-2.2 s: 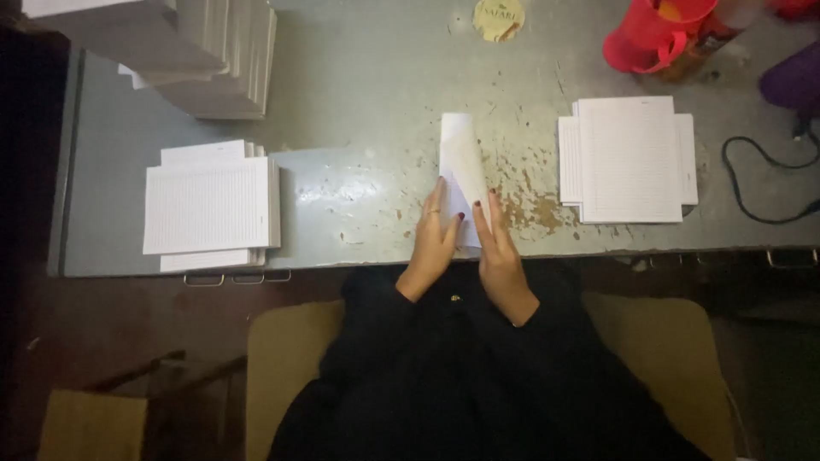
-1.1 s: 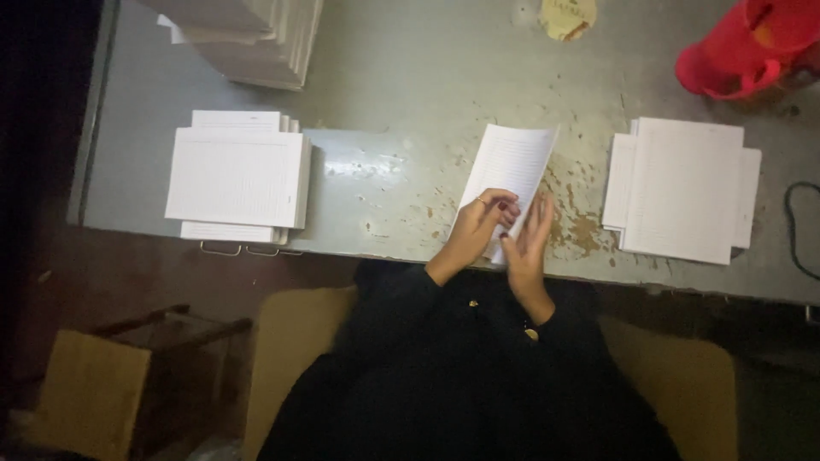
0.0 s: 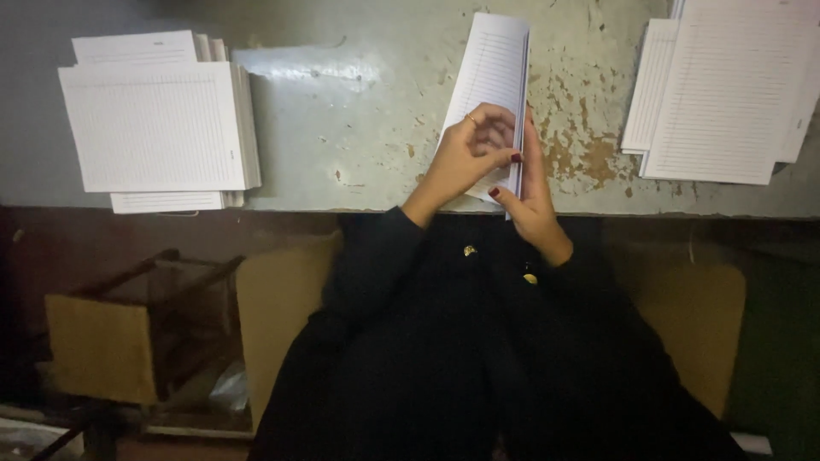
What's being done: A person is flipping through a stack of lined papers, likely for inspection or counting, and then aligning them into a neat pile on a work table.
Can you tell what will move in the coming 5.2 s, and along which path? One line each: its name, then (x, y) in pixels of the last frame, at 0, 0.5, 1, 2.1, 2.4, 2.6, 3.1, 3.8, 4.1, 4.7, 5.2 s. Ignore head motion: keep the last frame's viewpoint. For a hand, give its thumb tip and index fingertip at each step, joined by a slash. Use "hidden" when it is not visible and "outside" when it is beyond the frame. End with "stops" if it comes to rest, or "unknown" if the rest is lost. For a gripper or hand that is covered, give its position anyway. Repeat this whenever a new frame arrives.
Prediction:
left hand: (521, 153)/(513, 119) (519, 152)/(514, 121) (500, 126)/(460, 64) (522, 149)/(517, 120) (521, 151)/(519, 122) (519, 148)/(518, 120) (496, 129)/(472, 71) (525, 154)/(519, 125) (523, 153)/(518, 126) (523, 162)/(519, 148) (521, 158)/(520, 142)
right hand: (487, 185)/(530, 120) (493, 186)/(536, 119) (494, 184)/(527, 123) (498, 179)/(536, 117) stops

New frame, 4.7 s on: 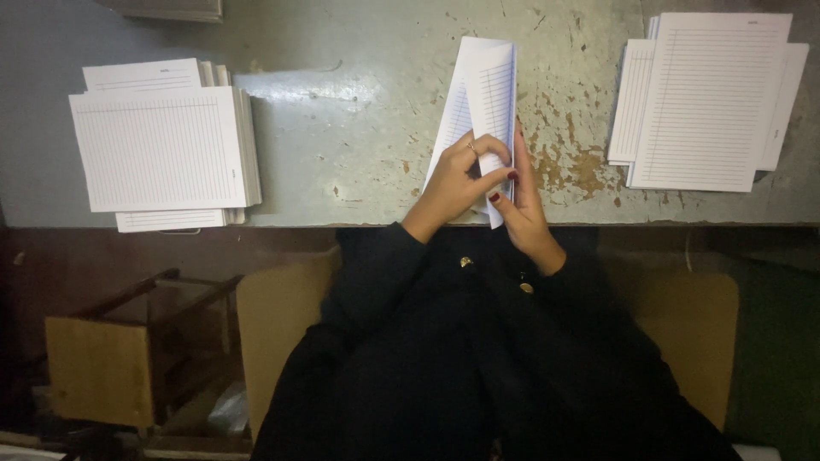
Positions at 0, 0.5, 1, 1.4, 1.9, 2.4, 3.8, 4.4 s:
left hand: (514, 174)/(509, 161) (511, 170)/(509, 155) (514, 164)/(509, 139) (507, 169)/(512, 154) stops

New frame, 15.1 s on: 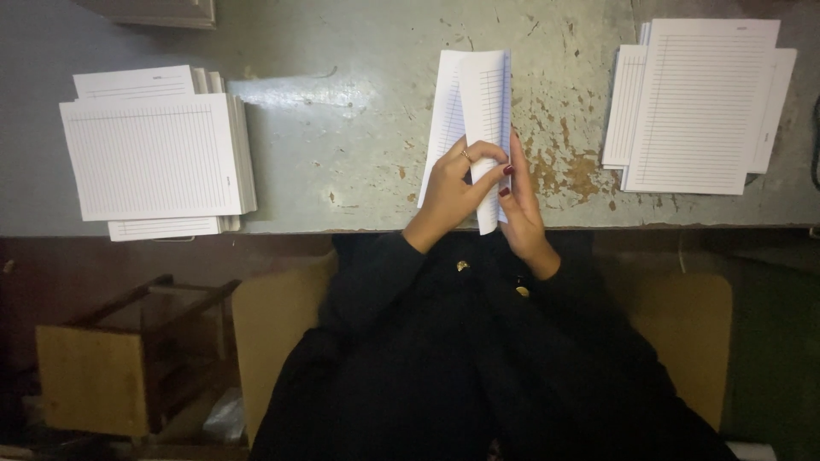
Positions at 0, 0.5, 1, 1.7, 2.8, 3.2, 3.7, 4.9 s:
stack of lined paper: (473, 137) (472, 137) (472, 137) (472, 137) (467, 141) (469, 144) (473, 140) (456, 144)
left hand: (508, 168)/(506, 159) (508, 168)/(505, 158) (508, 168)/(505, 158) (499, 165)/(500, 156) (497, 167)/(493, 166) (499, 167)/(495, 164) (507, 174)/(508, 158) (506, 182)/(499, 178)

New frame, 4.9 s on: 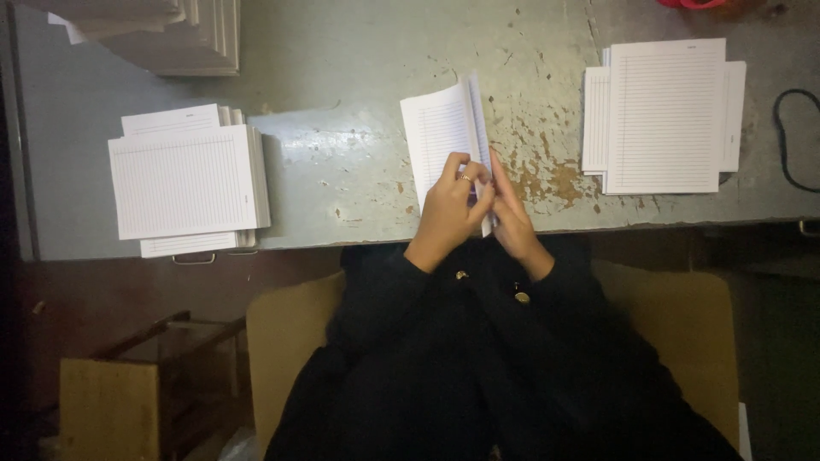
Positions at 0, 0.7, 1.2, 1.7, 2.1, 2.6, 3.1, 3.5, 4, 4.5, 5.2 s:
stack of lined paper: (446, 155) (447, 157) (447, 158) (447, 157) (439, 157) (457, 151) (343, 196) (338, 186) (472, 222) (673, 117) (665, 112)
left hand: (491, 185)/(485, 182) (488, 181)/(485, 176) (489, 180)/(484, 175) (489, 181)/(486, 175) (463, 181)/(463, 184) (427, 174)/(393, 147) (305, 222)/(313, 209) (311, 237)/(313, 227) (428, 212)/(423, 190) (591, 139)/(581, 107) (595, 154)/(575, 123)
right hand: (488, 196)/(494, 152) (490, 196)/(492, 152) (491, 196)/(493, 152) (493, 195)/(495, 153) (520, 184)/(541, 142) (493, 162)/(497, 139) (395, 197)/(386, 185) (388, 198)/(385, 177) (552, 192)/(548, 160) (730, 172)/(744, 159) (729, 147)/(757, 136)

